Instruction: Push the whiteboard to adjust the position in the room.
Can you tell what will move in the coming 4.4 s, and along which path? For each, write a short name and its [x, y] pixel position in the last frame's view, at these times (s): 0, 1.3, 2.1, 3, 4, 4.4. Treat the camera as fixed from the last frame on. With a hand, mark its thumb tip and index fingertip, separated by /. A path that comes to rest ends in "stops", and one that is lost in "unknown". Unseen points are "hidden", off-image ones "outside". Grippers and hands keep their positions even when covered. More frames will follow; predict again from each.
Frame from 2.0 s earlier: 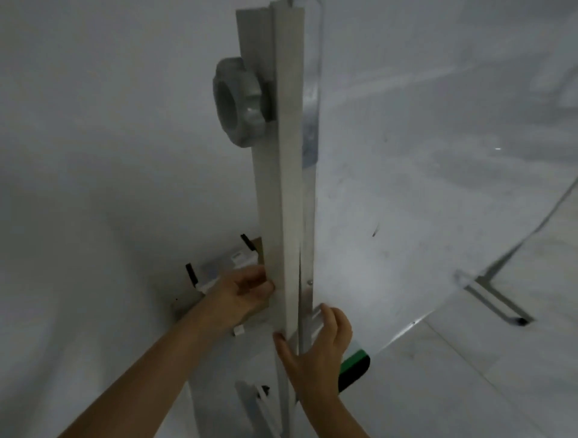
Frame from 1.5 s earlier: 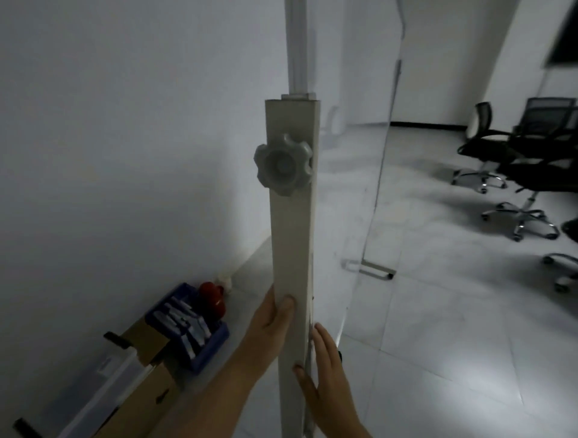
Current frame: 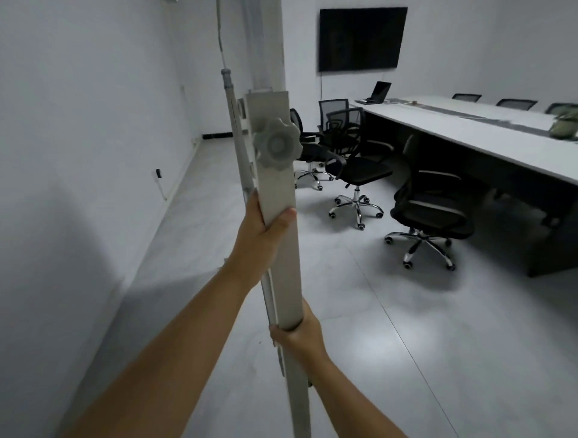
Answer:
whiteboard on wheeled stand: [266, 181] [255, 112] [252, 97] [252, 93] [260, 96] [269, 97]
left hand: [292, 203]/[284, 189] [257, 112]/[252, 113] [252, 94]/[250, 95] [252, 91]/[250, 90] [263, 95]/[261, 95] [278, 95]/[276, 95]
right hand: [271, 332]/[278, 292] [252, 166]/[253, 154] [250, 136]/[254, 130] [249, 123]/[253, 121] [260, 130]/[262, 127] [275, 132]/[275, 127]

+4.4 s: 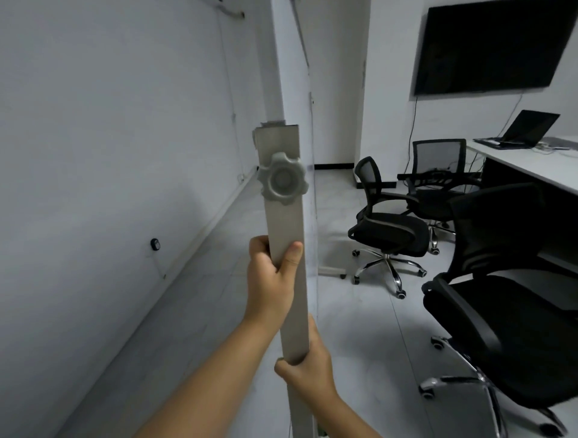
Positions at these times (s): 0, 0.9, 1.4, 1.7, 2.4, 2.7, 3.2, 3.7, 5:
whiteboard on wheeled stand: [294, 194] [319, 152] [305, 140] [298, 132] [287, 121] [282, 118] [278, 111] [276, 111] [270, 106]
left hand: [302, 238]/[287, 243] [329, 175]/[322, 177] [312, 147]/[309, 148] [301, 140]/[299, 139] [289, 127]/[287, 127] [285, 123]/[285, 121] [280, 118]/[280, 118] [278, 114]/[279, 113] [273, 111]/[268, 108]
right hand: [278, 366]/[295, 305] [317, 258]/[317, 241] [304, 210]/[307, 200] [295, 193]/[303, 181] [285, 167]/[290, 162] [283, 159]/[287, 155] [278, 147]/[281, 142] [275, 141]/[280, 138] [267, 130]/[272, 129]

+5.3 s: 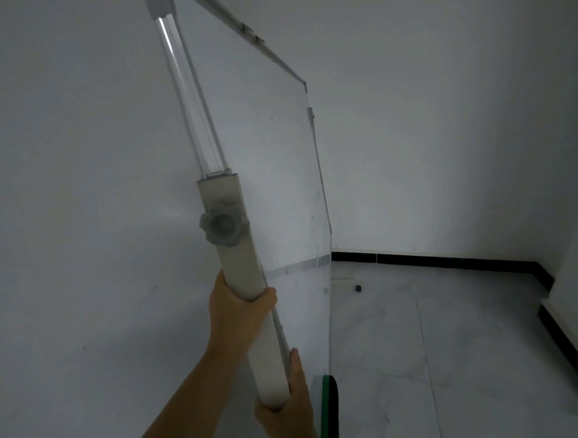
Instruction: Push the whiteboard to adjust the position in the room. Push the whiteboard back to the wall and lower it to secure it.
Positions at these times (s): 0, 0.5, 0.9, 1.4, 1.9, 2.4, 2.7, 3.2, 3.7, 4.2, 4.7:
whiteboard on wheeled stand: [275, 217] [230, 201] [212, 186] [225, 173] [227, 172] [222, 168] [221, 171] [220, 178] [234, 232] [234, 264] [230, 275]
left hand: [277, 285]/[253, 268] [213, 248]/[192, 231] [180, 228]/[168, 215] [187, 218]/[180, 206] [191, 213]/[186, 200] [186, 205]/[182, 193] [188, 205]/[182, 195] [195, 228]/[176, 219] [207, 285]/[194, 279] [216, 317]/[203, 311] [209, 332]/[196, 324]
right hand: [247, 409]/[289, 357] [195, 332]/[245, 308] [164, 299]/[209, 273] [178, 267]/[210, 246] [178, 290]/[209, 263] [184, 245]/[205, 254] [188, 260]/[202, 245] [221, 278]/[218, 267] [243, 326]/[249, 335] [239, 335]/[232, 335] [234, 358]/[233, 356]

